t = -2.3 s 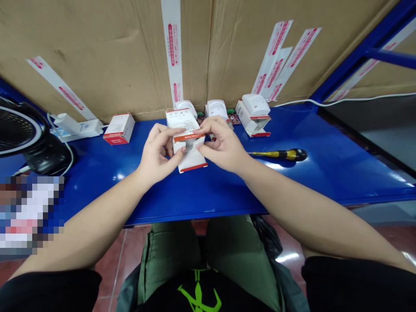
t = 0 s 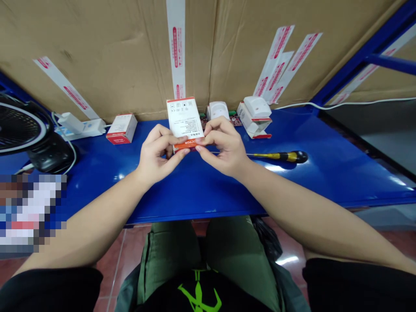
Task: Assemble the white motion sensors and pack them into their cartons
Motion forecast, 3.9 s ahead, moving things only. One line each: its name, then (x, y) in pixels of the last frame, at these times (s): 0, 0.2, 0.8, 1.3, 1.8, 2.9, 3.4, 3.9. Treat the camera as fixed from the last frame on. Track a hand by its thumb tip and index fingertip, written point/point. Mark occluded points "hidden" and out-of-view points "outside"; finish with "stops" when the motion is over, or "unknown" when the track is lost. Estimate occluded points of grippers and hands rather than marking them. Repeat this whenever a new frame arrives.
white and orange-red carton: (185, 123) (183, 123) (154, 127) (155, 125) stops
white sensor front cover: (190, 109) (190, 109) (190, 109) (190, 109) (186, 112) (186, 161) (205, 156) (216, 165)
white sensor back casing: hidden hidden hidden hidden hidden (185, 168) (177, 163) (174, 150)
left hand: (189, 152)/(186, 142) (187, 149)/(184, 143) (153, 130)/(147, 131) (148, 137)/(150, 133) (150, 134)/(150, 125) (183, 174)/(189, 153) (182, 176)/(187, 145) (167, 156)/(180, 143)
right hand: (197, 148)/(201, 150) (195, 147)/(199, 150) (220, 125)/(219, 123) (219, 126)/(221, 127) (186, 125)/(186, 112) (197, 172)/(192, 165) (219, 169)/(203, 156) (232, 174)/(214, 164)

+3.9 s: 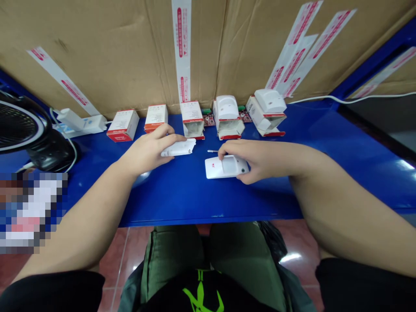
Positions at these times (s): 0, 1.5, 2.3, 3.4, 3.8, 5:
white sensor front cover: (226, 167) (222, 175) stops
white sensor back casing: (178, 148) (190, 173) (195, 175) stops
red circuit board with battery: (208, 116) hidden (211, 55) (202, 140) (197, 151) (180, 149)
left hand: (170, 155)/(184, 141) (187, 187)/(194, 168) (198, 179)/(194, 156) (186, 154)/(184, 142) (192, 169)/(191, 142) (178, 163)/(177, 143)
right hand: (241, 175)/(221, 165) (190, 121)/(191, 105) (204, 63)/(211, 43) (208, 144)/(213, 140) (209, 155)/(211, 159) (204, 169)/(197, 145)

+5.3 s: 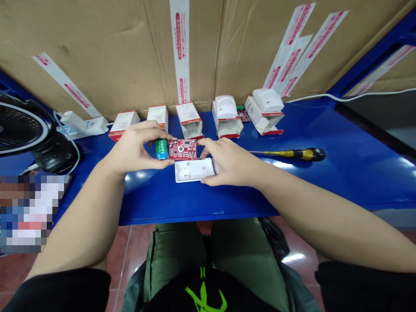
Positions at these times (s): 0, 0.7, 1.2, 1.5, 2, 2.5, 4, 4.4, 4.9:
white sensor front cover: (222, 172) (222, 172) (222, 172) (222, 172) (222, 172) (222, 172) (222, 172) (222, 172) (233, 160)
white sensor back casing: (194, 170) (210, 149) (212, 145) (212, 145) (211, 147) (199, 158) (188, 142) (182, 161) (193, 173)
red circuit board with battery: (178, 149) (193, 149) (193, 144) (193, 144) (196, 147) (198, 148) (186, 133) (181, 153) (193, 164)
left hand: (176, 163)/(175, 144) (189, 164)/(187, 140) (190, 161)/(189, 133) (190, 160)/(187, 132) (191, 163)/(191, 136) (195, 166)/(194, 134) (177, 139)/(172, 126) (172, 154)/(174, 143) (185, 177)/(190, 153)
right hand: (201, 180)/(192, 150) (197, 164)/(198, 135) (198, 162)/(203, 134) (199, 162)/(202, 135) (196, 162)/(202, 138) (195, 152)/(201, 140) (202, 145)/(209, 129) (228, 171)/(231, 155) (236, 173)/(233, 158)

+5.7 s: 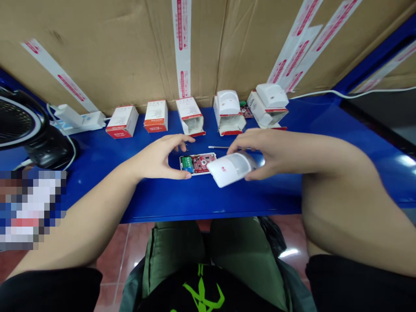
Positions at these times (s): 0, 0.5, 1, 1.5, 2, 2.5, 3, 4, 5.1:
white sensor front cover: (233, 168) (239, 159) stops
tiny screw: hidden hidden (187, 144) (206, 142) (206, 153) (215, 148) (212, 158) (209, 160) (208, 157)
left hand: (189, 177)/(193, 144) (186, 151)/(190, 151) (185, 146)/(187, 148) (203, 142)/(202, 146) (208, 155)/(202, 155) (196, 175)/(200, 162) (194, 174)/(202, 153) (196, 174)/(201, 150) (195, 174)/(199, 150)
right hand: (242, 177)/(226, 162) (245, 171)/(244, 158) (234, 166)/(235, 146) (198, 148)/(200, 154) (205, 159)/(211, 155) (214, 153)/(216, 150) (211, 160)/(214, 159) (209, 159)/(209, 164) (206, 158)/(209, 162)

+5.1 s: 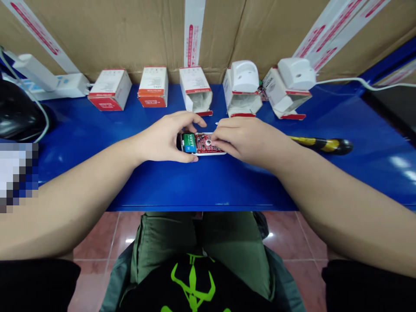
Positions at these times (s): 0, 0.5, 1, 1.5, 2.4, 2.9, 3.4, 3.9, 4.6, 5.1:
yellow and black screwdriver: (304, 142) (304, 142) (304, 142) (304, 142) (304, 142) outside outside (299, 0) (283, 10) outside
left hand: (195, 159)/(203, 131) (195, 160)/(204, 131) (196, 160)/(205, 130) (195, 159)/(204, 130) (193, 158)/(201, 134) (197, 161)/(207, 137) (202, 159)/(212, 140) (199, 155)/(212, 143) (200, 155)/(212, 143) (199, 155)/(211, 139)
right hand: (211, 141)/(212, 147) (213, 141)/(212, 147) (210, 139)/(210, 145) (213, 140)/(209, 144) (292, 143)/(292, 127) outside unknown

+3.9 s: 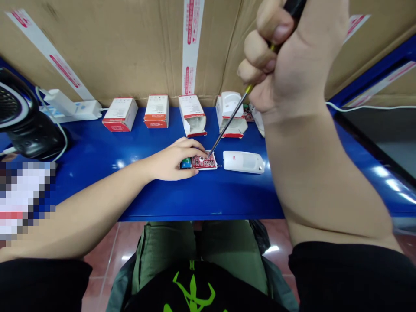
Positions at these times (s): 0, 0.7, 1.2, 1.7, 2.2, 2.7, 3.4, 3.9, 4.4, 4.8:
yellow and black screwdriver: (252, 85) (244, 90) (240, 89) (239, 88) (239, 88) (235, 94) (236, 87) (231, 93) (250, 93) (228, 122)
right hand: outside outside (246, 4)/(261, 5) unknown

